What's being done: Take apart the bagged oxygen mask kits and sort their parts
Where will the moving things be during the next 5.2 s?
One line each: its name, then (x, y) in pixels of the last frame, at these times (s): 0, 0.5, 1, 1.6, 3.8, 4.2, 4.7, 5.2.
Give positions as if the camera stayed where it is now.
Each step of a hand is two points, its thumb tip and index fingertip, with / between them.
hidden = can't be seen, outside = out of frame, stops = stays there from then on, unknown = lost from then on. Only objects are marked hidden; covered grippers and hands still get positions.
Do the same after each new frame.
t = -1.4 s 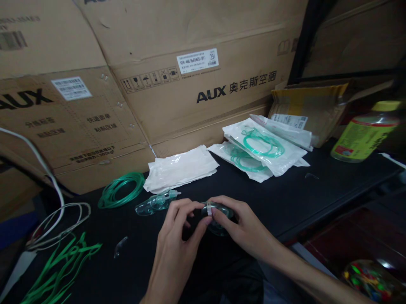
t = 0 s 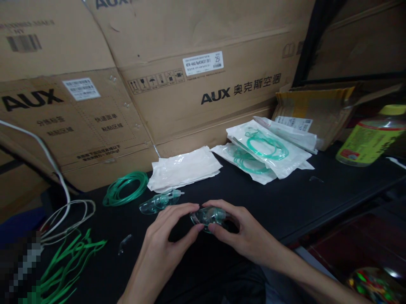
clear green oxygen mask: (209, 217) (207, 221) (206, 224) (209, 221) (172, 215) stops
metal nose clip: (193, 219) (169, 232) (124, 243) hidden hidden hidden hidden hidden
white and clear kit bag: (268, 147) (268, 147) (268, 147) (268, 147) (268, 147) (268, 147) (275, 142) (269, 141)
left hand: (197, 226)/(199, 210) (169, 235)/(165, 238) (124, 252)/(127, 225) (141, 221)/(142, 206) (175, 171)/(174, 171) (248, 139)/(242, 144) (258, 133)/(256, 137) (254, 126)/(251, 130)
right hand: (209, 227)/(200, 209) (207, 227)/(200, 211) (206, 228)/(199, 213) (206, 225)/(199, 210) (247, 204)/(231, 194) (276, 192)/(265, 193) (280, 193)/(268, 193) (288, 188)/(275, 192)

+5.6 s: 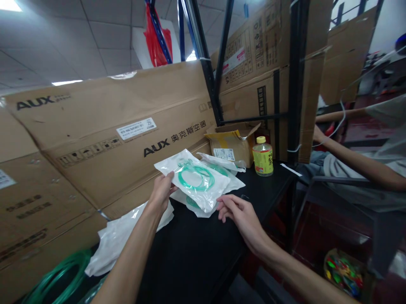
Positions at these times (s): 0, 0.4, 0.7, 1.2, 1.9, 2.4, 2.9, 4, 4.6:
white and clear kit bag: (193, 179) (174, 190) (162, 197) (152, 214) (112, 215) (122, 236) (137, 224) (134, 228) (134, 228)
coiled green oxygen tubing: (196, 178) (179, 187) (172, 195) (164, 210) (207, 203) (214, 225) (202, 267) (185, 280) (185, 283)
clear green oxygen mask: hidden (182, 180) (172, 187) (153, 196) (179, 202) (182, 214) (173, 254) (159, 277) (155, 288)
green elastic strap: hidden hidden hidden hidden hidden (167, 216) (158, 272) (145, 291) (142, 303)
left hand: (176, 173)/(178, 174) (155, 182)/(159, 182) (146, 193)/(152, 191) (133, 207)/(141, 209) (95, 233)/(95, 231) (97, 244)/(89, 261) (141, 229)/(141, 225) (170, 278)/(172, 259) (166, 282)/(168, 273)
right hand: (222, 197)/(217, 203) (201, 203)/(204, 206) (188, 211)/(190, 205) (170, 217)/(174, 213) (215, 206)/(217, 210) (225, 223)/(226, 229) (210, 254)/(214, 260) (178, 270)/(172, 267) (174, 269)/(175, 275)

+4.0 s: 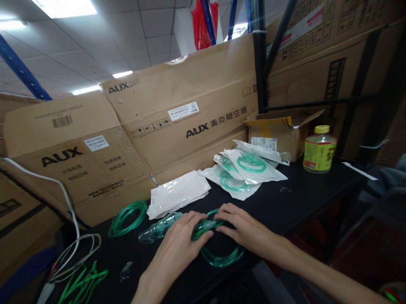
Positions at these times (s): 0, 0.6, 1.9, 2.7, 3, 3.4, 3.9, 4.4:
coiled green oxygen tubing: (221, 239) (217, 240) (215, 237) (214, 238) (216, 233) (216, 232) (216, 235) (213, 227)
clear green oxygen mask: (204, 228) (201, 236) (174, 246) (178, 268) (179, 277) stops
green elastic strap: (199, 231) (195, 239) (189, 231) hidden hidden hidden (179, 255) (179, 255)
left hand: (212, 232)/(212, 220) (207, 235)/(208, 230) (181, 244)/(181, 233) (202, 235)/(198, 222) (204, 229)/(201, 223) (203, 221)/(202, 217) (203, 224)/(202, 224) (207, 206)/(206, 217)
right hand: (217, 230)/(211, 226) (213, 229)/(213, 233) (211, 225)/(211, 227) (216, 221)/(213, 211) (221, 217)/(217, 209) (223, 213)/(220, 210) (222, 214)/(220, 211) (218, 208)/(217, 207)

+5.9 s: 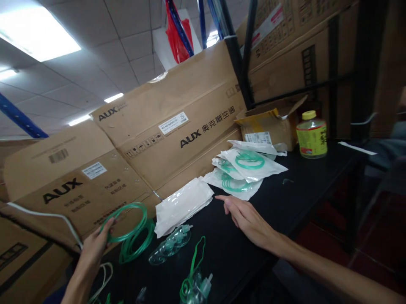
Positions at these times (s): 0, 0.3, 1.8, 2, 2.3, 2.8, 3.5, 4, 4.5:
coiled green oxygen tubing: (125, 223) (135, 237) stops
clear green oxygen mask: (198, 291) (198, 291) (198, 298) (201, 296) (206, 255) (208, 257) (210, 252) stops
metal nose clip: hidden hidden hidden outside (199, 284) (200, 256) (200, 254) (205, 251) (204, 253)
green elastic strap: (193, 267) (193, 267) (189, 270) (189, 267) (192, 253) (192, 263) (192, 255) (200, 265) (198, 263)
left hand: (116, 215)/(117, 223) (129, 225)/(125, 240) unknown
right hand: (228, 199)/(224, 216) (227, 202)/(222, 216) outside/(198, 288) outside/(193, 282) (205, 270)/(199, 257) (209, 266)/(198, 253) (204, 258)/(200, 243) (207, 255)/(199, 255) (204, 253)/(195, 248)

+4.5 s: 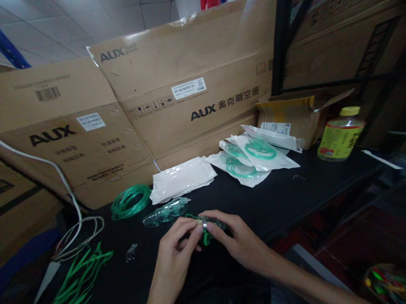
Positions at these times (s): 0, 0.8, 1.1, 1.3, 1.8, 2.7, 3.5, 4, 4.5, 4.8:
clear green oxygen mask: (211, 226) (216, 223) (217, 222) (218, 222) (218, 223) (220, 226) (211, 225) (211, 227) (209, 229) (209, 229)
metal nose clip: (205, 225) (208, 219) (208, 218) (209, 216) (210, 217) (211, 226) (198, 229) (196, 230) (149, 253) (132, 254)
green elastic strap: (205, 234) (203, 225) (200, 220) (201, 218) (203, 217) (218, 238) (207, 239) (205, 237) stops
left hand: (203, 229)/(207, 227) (203, 227)/(201, 230) (208, 230)/(208, 226) (208, 228)/(210, 226) (210, 228)/(210, 226) (208, 232)/(211, 220) (202, 236)/(202, 223) (198, 237)/(199, 221) (151, 257)/(147, 258) (136, 259)/(137, 235)
right hand: (206, 226)/(195, 219) (210, 220)/(203, 219) (209, 219)/(203, 215) (211, 219)/(203, 215) (212, 222)/(202, 218) (214, 223)/(206, 229) (209, 238)/(203, 223) (208, 235)/(204, 228) stops

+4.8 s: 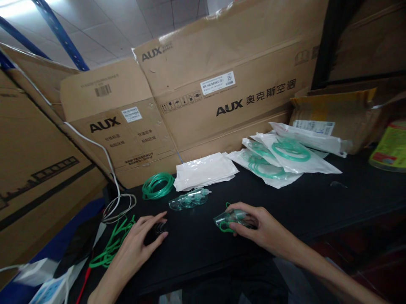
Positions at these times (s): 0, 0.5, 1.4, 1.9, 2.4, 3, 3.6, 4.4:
clear green oxygen mask: (231, 220) (227, 221) (236, 202) (235, 206) (235, 202) (248, 208) (253, 202) (251, 197)
green elastic strap: (225, 226) (224, 228) (230, 198) (229, 205) (228, 204) (234, 204) (238, 217) (239, 210)
left hand: (164, 233)/(165, 213) (169, 232)/(170, 217) (229, 205)/(229, 207) (228, 206)/(222, 200) (224, 205)/(224, 204) (232, 211)/(234, 215) (231, 215)/(234, 226) (233, 214)/(233, 230)
right hand: (229, 225)/(225, 217) (230, 229)/(223, 215) (236, 211)/(232, 193) (240, 203)/(234, 201) (239, 197)/(231, 202) (239, 208)/(239, 206) (242, 198)/(243, 201) (247, 191)/(246, 196)

